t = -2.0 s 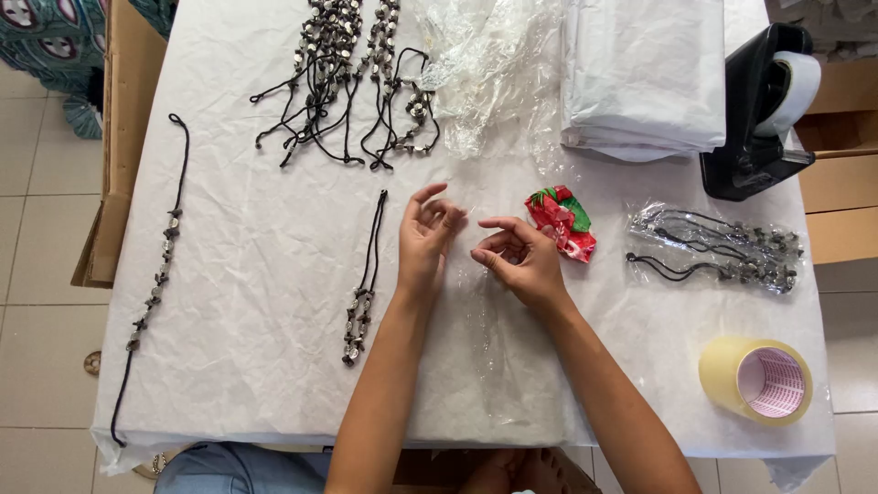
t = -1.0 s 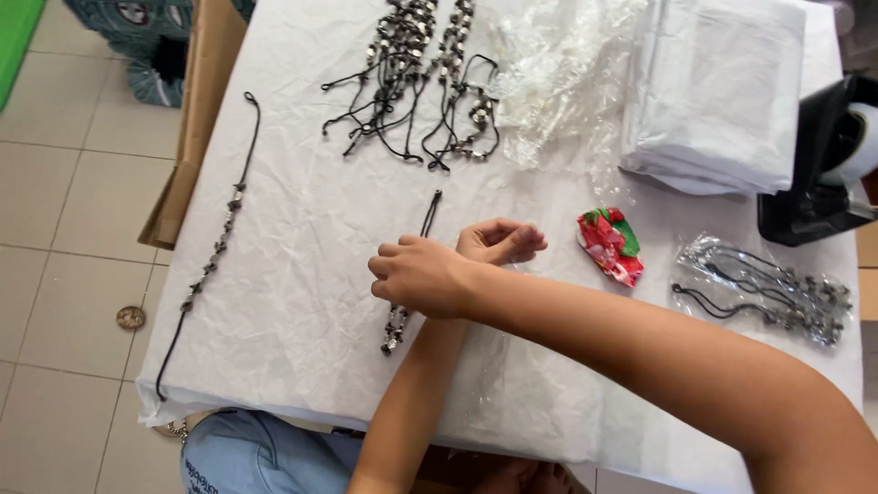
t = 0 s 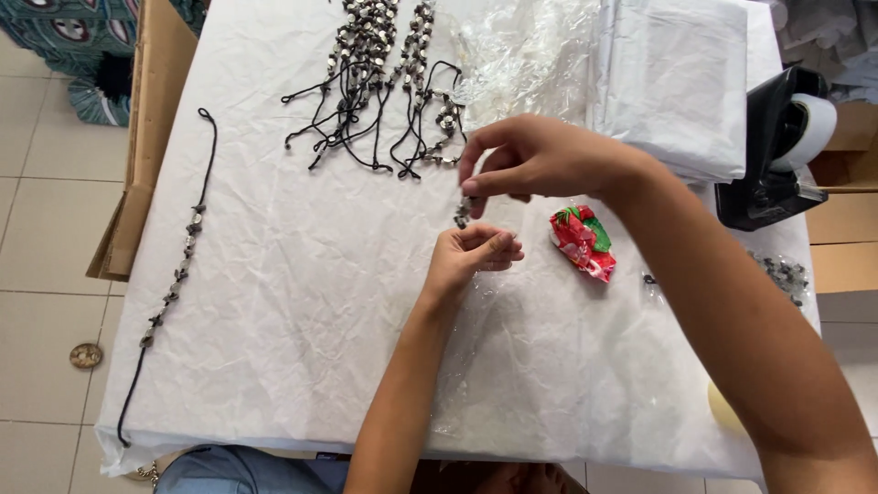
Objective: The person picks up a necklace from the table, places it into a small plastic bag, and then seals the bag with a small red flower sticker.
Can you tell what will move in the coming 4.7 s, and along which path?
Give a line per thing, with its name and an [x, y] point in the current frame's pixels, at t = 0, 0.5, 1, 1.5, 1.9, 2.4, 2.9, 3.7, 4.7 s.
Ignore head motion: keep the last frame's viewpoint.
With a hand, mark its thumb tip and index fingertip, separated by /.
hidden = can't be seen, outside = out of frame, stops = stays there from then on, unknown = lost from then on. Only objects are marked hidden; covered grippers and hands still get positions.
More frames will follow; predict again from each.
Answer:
beaded black cord necklace: [468, 203] [525, 192] [537, 184] [538, 194] [524, 219] [521, 227] [512, 235] [510, 234] [512, 242]
small clear plastic bag: [473, 302] [480, 297] [484, 298] stops
left hand: [512, 235]/[510, 237] [512, 236]/[509, 238] [513, 238]/[513, 243] [518, 242]/[515, 238] [522, 249]/[521, 239] [513, 237]/[536, 232] stops
right hand: [471, 191]/[458, 188] [529, 188]/[524, 183] [539, 193]/[536, 184] [539, 210]/[538, 200] [533, 222]/[529, 212] [516, 209]/[517, 223] [514, 220]/[513, 217] [521, 221]/[512, 217] [527, 232]/[513, 218]

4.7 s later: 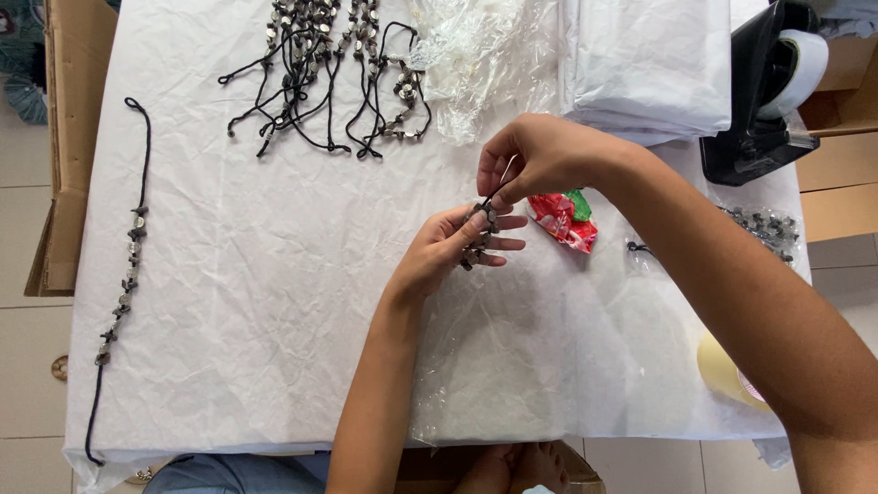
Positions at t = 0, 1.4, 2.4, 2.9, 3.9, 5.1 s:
beaded black cord necklace: [484, 224] [475, 244] [480, 235] [486, 220] [497, 148] [431, 249]
small clear plastic bag: [464, 288] [465, 289] [473, 277] [473, 248] [418, 180] [355, 208]
left hand: [485, 215]/[512, 207] [473, 205]/[514, 207] [501, 239]/[503, 240] [493, 238]/[484, 230] [400, 228]/[446, 254] [352, 212]/[406, 189]
right hand: [499, 212]/[484, 197] [487, 227]/[485, 207] [495, 223]/[495, 222] [498, 210]/[504, 206] [515, 135]/[515, 147] [468, 278]/[452, 245]

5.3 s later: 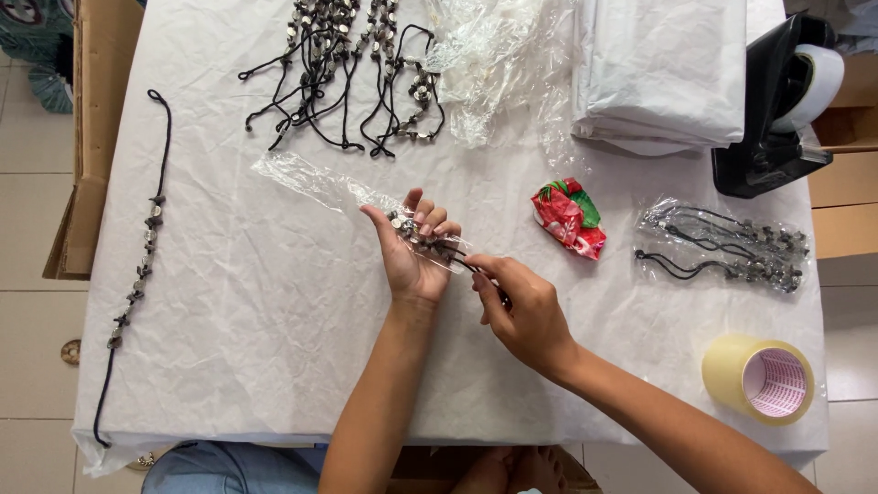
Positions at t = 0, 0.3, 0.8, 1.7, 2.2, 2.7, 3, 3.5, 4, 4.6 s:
beaded black cord necklace: [434, 246] [431, 244] [422, 226] [436, 229] [446, 233] [466, 224] [482, 219] [471, 221] [475, 221] [524, 182]
small clear plastic bag: [359, 206] [364, 207] [384, 198] [406, 200] [403, 203] [419, 210] [425, 220] [409, 227] [426, 216] [524, 184]
left hand: [360, 209]/[415, 189] [363, 207]/[418, 190] [374, 216]/[440, 197] [453, 217]/[468, 200] [434, 206]/[455, 179] [454, 210]/[459, 184] [447, 203]/[468, 183] [440, 204]/[449, 188] [464, 213]/[463, 190] [402, 203]/[422, 182]
right hand: [479, 278]/[466, 259] [469, 286]/[449, 258] [467, 289]/[460, 280] [485, 292]/[460, 256] [510, 268]/[491, 256] [506, 252]/[513, 229] [536, 222]/[536, 211] [524, 238]/[534, 221] [529, 227]/[520, 218] [633, 129]/[647, 128]

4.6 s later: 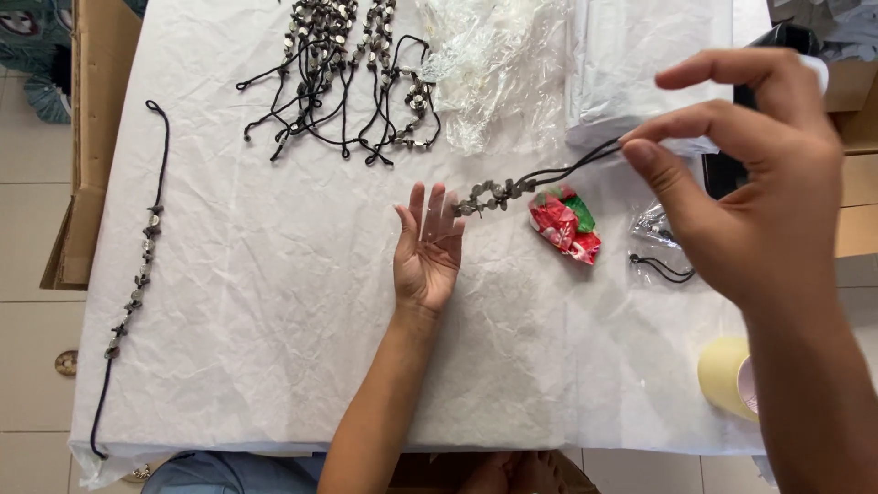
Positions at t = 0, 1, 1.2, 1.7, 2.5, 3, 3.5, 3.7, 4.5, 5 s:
beaded black cord necklace: [521, 187] [522, 236] [525, 242] [519, 231] [531, 265] [530, 270] [522, 279] [518, 281] [515, 281] [516, 290]
small clear plastic bag: [521, 188] [571, 201] [571, 205] [542, 197] [542, 235] [538, 240] [526, 258] [520, 262] [515, 269] [515, 279]
left hand: [400, 208]/[420, 187] [480, 262]/[500, 241] [487, 270]/[488, 266] [503, 262]/[501, 241] [512, 270]/[524, 260] [511, 272]/[524, 258] [515, 253]/[523, 236] [512, 244]/[517, 224] [511, 241]/[516, 230] [513, 243]/[514, 230]
right hand: [626, 134]/[639, 133] [713, 57]/[726, 51] [690, 68]/[761, 61] [510, 226]/[520, 181] [584, 142]/[587, 136] [567, 145]/[582, 132] [535, 163]/[554, 148] [527, 165]/[546, 145] [522, 180]/[530, 155] [520, 197]/[528, 150]

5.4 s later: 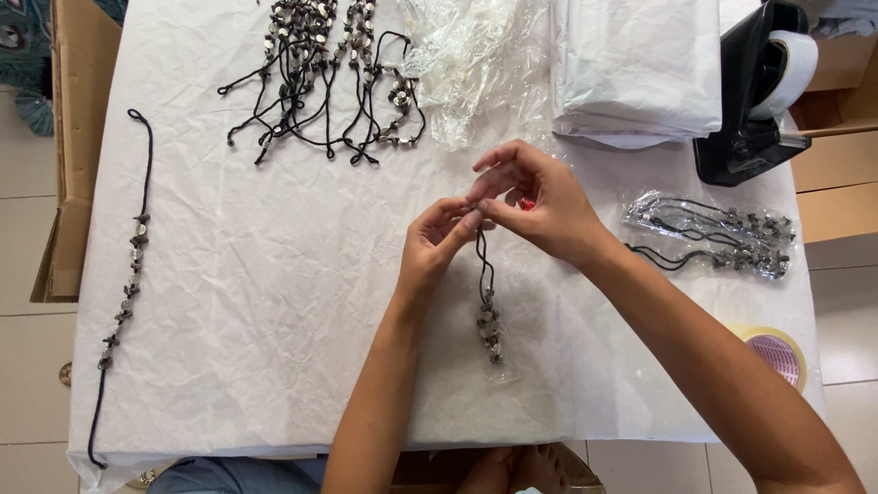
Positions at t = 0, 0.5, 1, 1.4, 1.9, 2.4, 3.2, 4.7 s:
beaded black cord necklace: [487, 294] [489, 294] [488, 300] [490, 301] [489, 294] [487, 290] [488, 290] [497, 317]
small clear plastic bag: [488, 288] [489, 289] [488, 290] [490, 293] [489, 290] [487, 288] [488, 287] [499, 317]
left hand: [478, 216]/[479, 198] [472, 204]/[474, 193] [473, 203]/[472, 190] [475, 209]/[473, 197] [456, 199]/[458, 194] [441, 201]/[455, 189] [466, 208]/[453, 172] [508, 259]/[511, 239]
right hand: [478, 209]/[477, 170] [481, 199]/[481, 181] [480, 192]/[483, 177] [476, 190]/[477, 174] [471, 232]/[465, 224] [474, 235]/[469, 223] [486, 203]/[500, 188] [502, 206]/[492, 198]

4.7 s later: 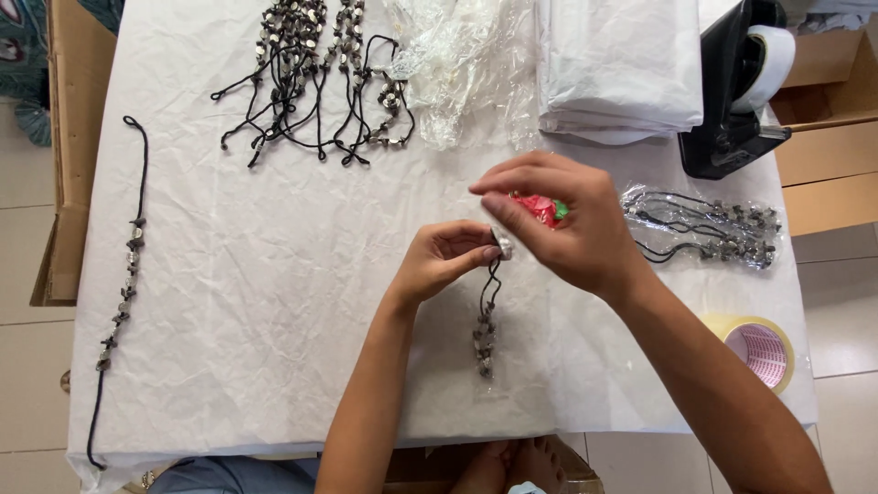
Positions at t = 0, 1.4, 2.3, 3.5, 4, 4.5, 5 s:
beaded black cord necklace: [487, 310] [506, 237] [509, 250] [474, 292] stops
small clear plastic bag: [488, 310] [538, 201] [535, 209] [478, 269] [475, 277] stops
left hand: [496, 253]/[499, 234] [503, 278]/[502, 265] [483, 273]/[517, 267] [480, 231]/[516, 221] [471, 221]/[505, 213] [465, 212]/[471, 208] [464, 211]/[473, 201]
right hand: [483, 199]/[473, 192] [623, 83]/[677, 70] [605, 71]/[638, 56] [506, 197]/[494, 165] [508, 200]/[483, 196] [472, 224]/[474, 189] [480, 215]/[479, 199]

